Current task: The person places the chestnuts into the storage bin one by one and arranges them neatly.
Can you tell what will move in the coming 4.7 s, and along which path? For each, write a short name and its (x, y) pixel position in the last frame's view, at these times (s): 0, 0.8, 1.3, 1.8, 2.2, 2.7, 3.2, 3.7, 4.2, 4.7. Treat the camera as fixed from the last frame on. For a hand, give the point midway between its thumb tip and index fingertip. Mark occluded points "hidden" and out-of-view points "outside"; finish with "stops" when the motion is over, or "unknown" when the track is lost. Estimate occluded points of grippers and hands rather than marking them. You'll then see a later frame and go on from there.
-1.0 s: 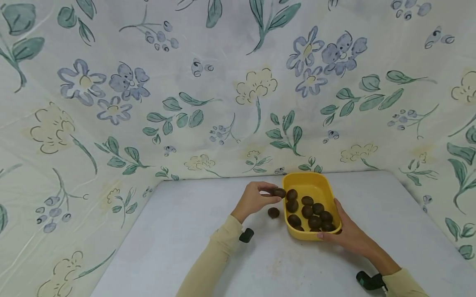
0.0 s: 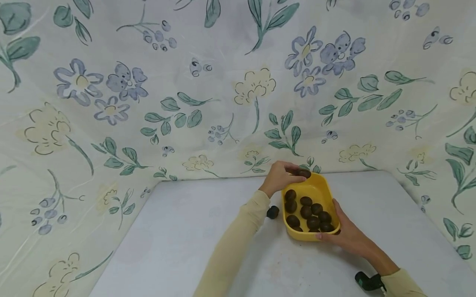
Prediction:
dark brown chestnut: (304, 173) (318, 179) (320, 196) stops
left hand: (290, 173) (303, 180) (302, 191) (305, 190) (291, 179) (266, 185) (255, 203) (259, 211) stops

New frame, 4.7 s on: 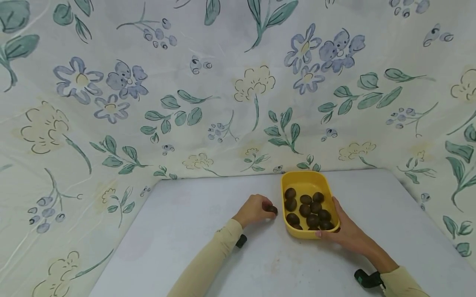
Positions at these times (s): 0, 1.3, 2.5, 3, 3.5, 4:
dark brown chestnut: (272, 210) (277, 189) (299, 176) (304, 174) (310, 174) (314, 179)
left hand: (262, 211) (266, 189) (287, 176) (292, 174) (297, 174) (301, 179)

